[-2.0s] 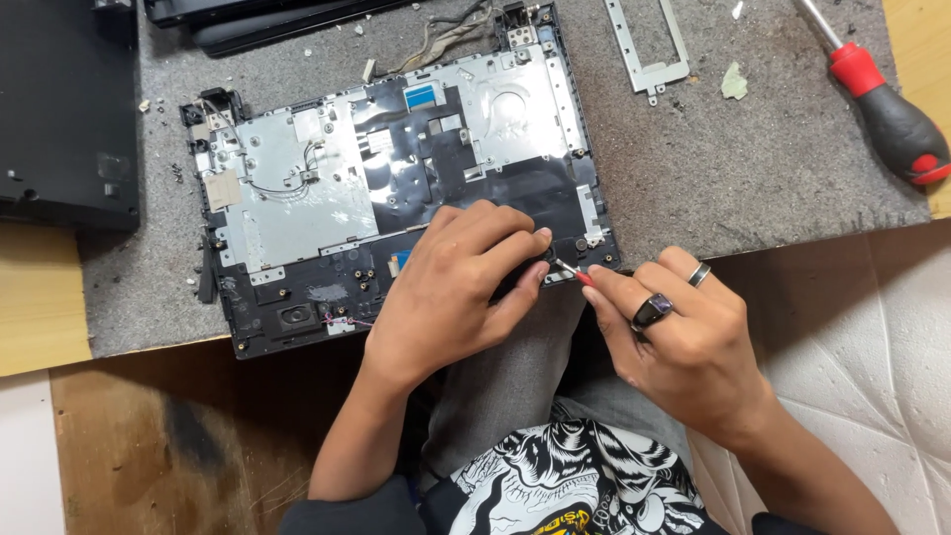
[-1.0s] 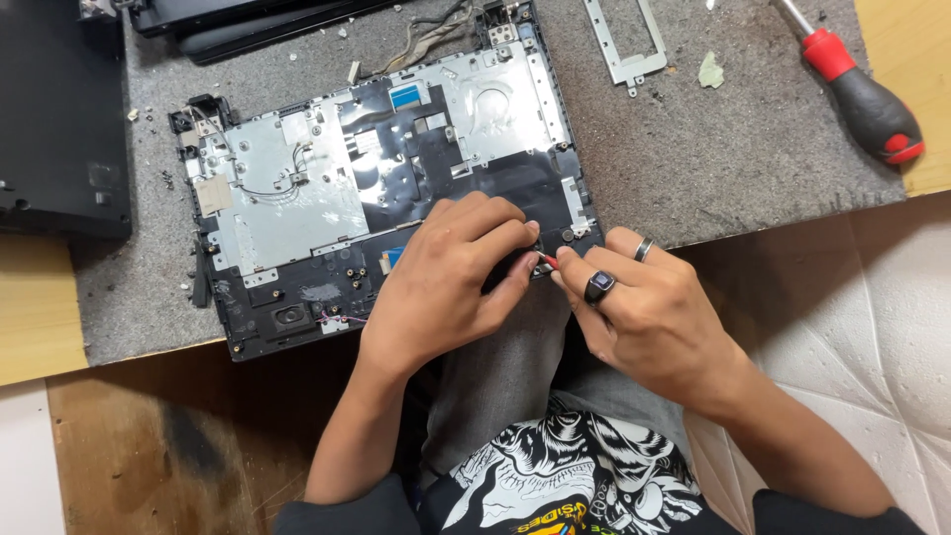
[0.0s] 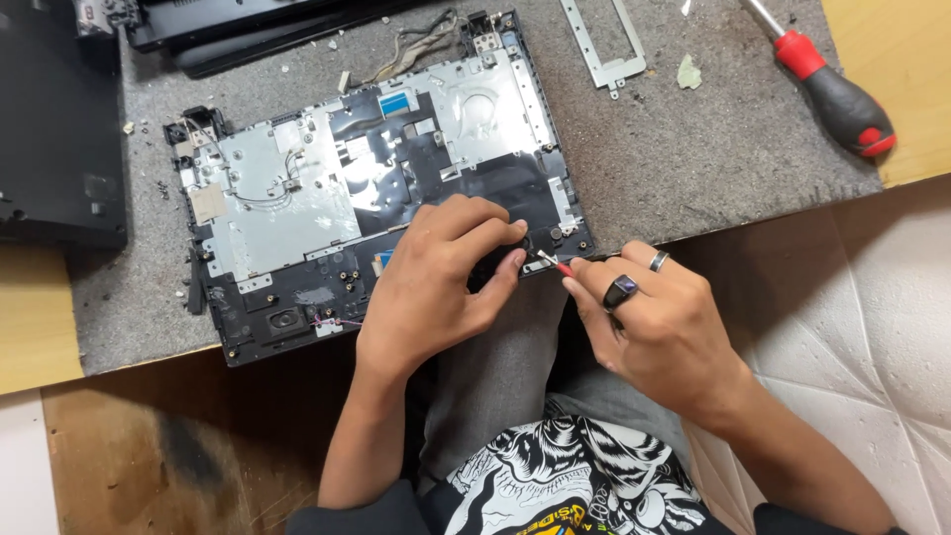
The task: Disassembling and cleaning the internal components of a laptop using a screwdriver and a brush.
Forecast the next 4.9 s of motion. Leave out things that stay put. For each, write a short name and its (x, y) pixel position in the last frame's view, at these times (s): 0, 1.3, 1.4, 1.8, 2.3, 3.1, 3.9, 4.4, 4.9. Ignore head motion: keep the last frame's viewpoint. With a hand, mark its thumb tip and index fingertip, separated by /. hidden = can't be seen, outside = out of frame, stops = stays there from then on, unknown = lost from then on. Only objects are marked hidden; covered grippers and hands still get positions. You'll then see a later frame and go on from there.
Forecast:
small red precision screwdriver: (568, 270) (608, 274) (604, 279) (567, 265) (546, 254) (548, 257) (546, 247) stops
left hand: (514, 259)/(518, 240) (524, 253)/(510, 243) (524, 251)/(510, 243) (503, 246)/(516, 236) (496, 256)/(501, 243) (494, 258)/(496, 246) (489, 268)/(482, 253) stops
right hand: (578, 283)/(571, 268) (601, 277)/(600, 261) (592, 278)/(593, 268) (577, 264)/(576, 253) (566, 254)/(559, 247) (557, 260)/(552, 254) (560, 239)/(557, 234) (560, 230)/(563, 228) (563, 236)/(574, 238)

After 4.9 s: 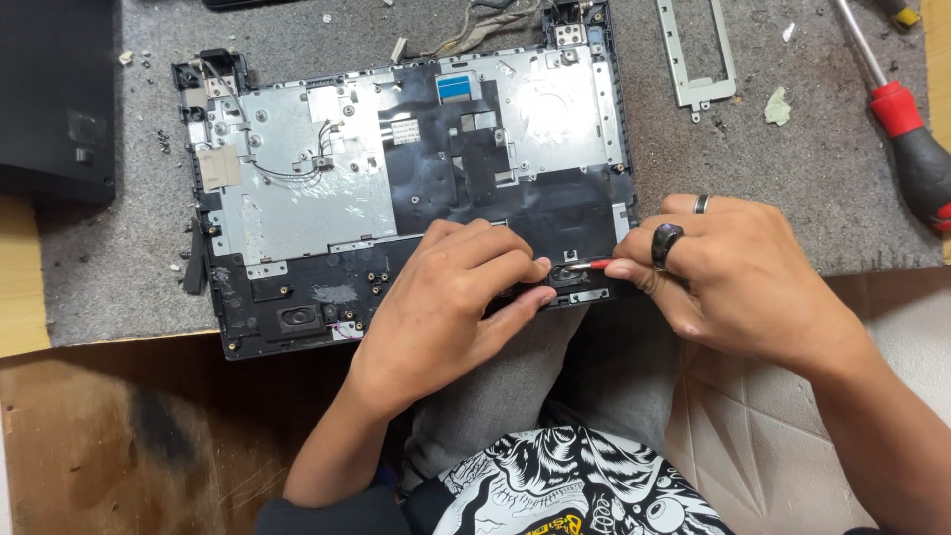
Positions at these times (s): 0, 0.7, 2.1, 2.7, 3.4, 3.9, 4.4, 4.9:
small red precision screwdriver: (602, 265) (607, 274) (658, 269) (647, 252) (684, 201) (693, 192) (693, 167) (692, 177)
left hand: (545, 297)/(540, 279) (543, 299)/(539, 280) (556, 281)/(542, 250) (534, 282)/(507, 254) (242, 286)/(232, 275) (246, 336)/(228, 310) (267, 369)/(247, 316) (311, 383)/(307, 336)
right hand: (626, 264)/(637, 268) (628, 279)/(633, 279) (669, 275)/(670, 273) (657, 255)/(657, 258) (689, 214)/(687, 211) (698, 205)/(695, 205) (698, 181)/(689, 185) (693, 186)/(688, 187)

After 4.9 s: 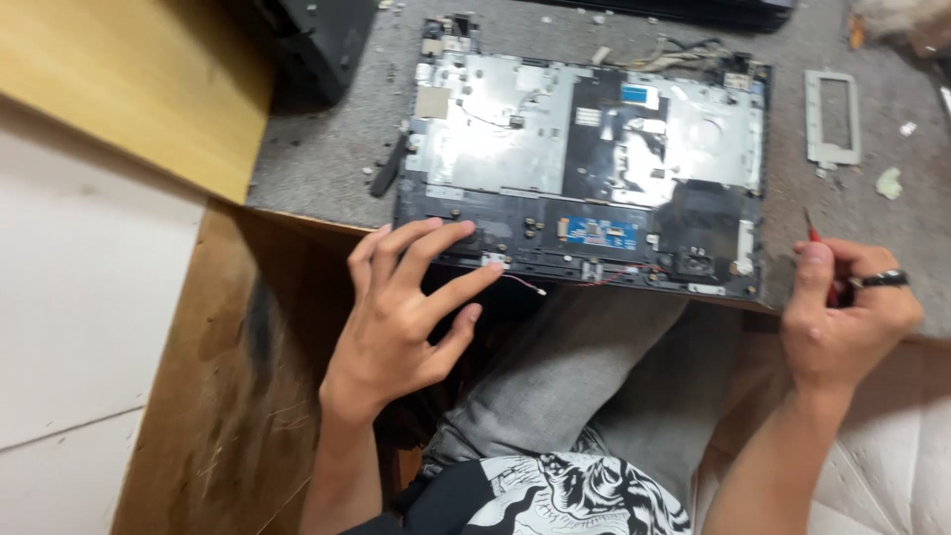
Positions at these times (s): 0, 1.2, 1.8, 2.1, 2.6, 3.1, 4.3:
small red precision screwdriver: (817, 242) (876, 289) (863, 294) (840, 294) (760, 303) (779, 294) (751, 295)
left hand: (473, 313)/(497, 268) (632, 262)/(642, 232) (702, 291)/(704, 262) (703, 284)/(705, 259) (708, 286)/(706, 261) (707, 285)/(708, 259) (705, 284)/(700, 261)
right hand: (818, 248)/(811, 250) (883, 286)/(897, 279) (860, 292)/(881, 284) (823, 301)/(833, 280) (762, 310)/(766, 296) (766, 299)/(769, 277) (769, 315)/(761, 297)

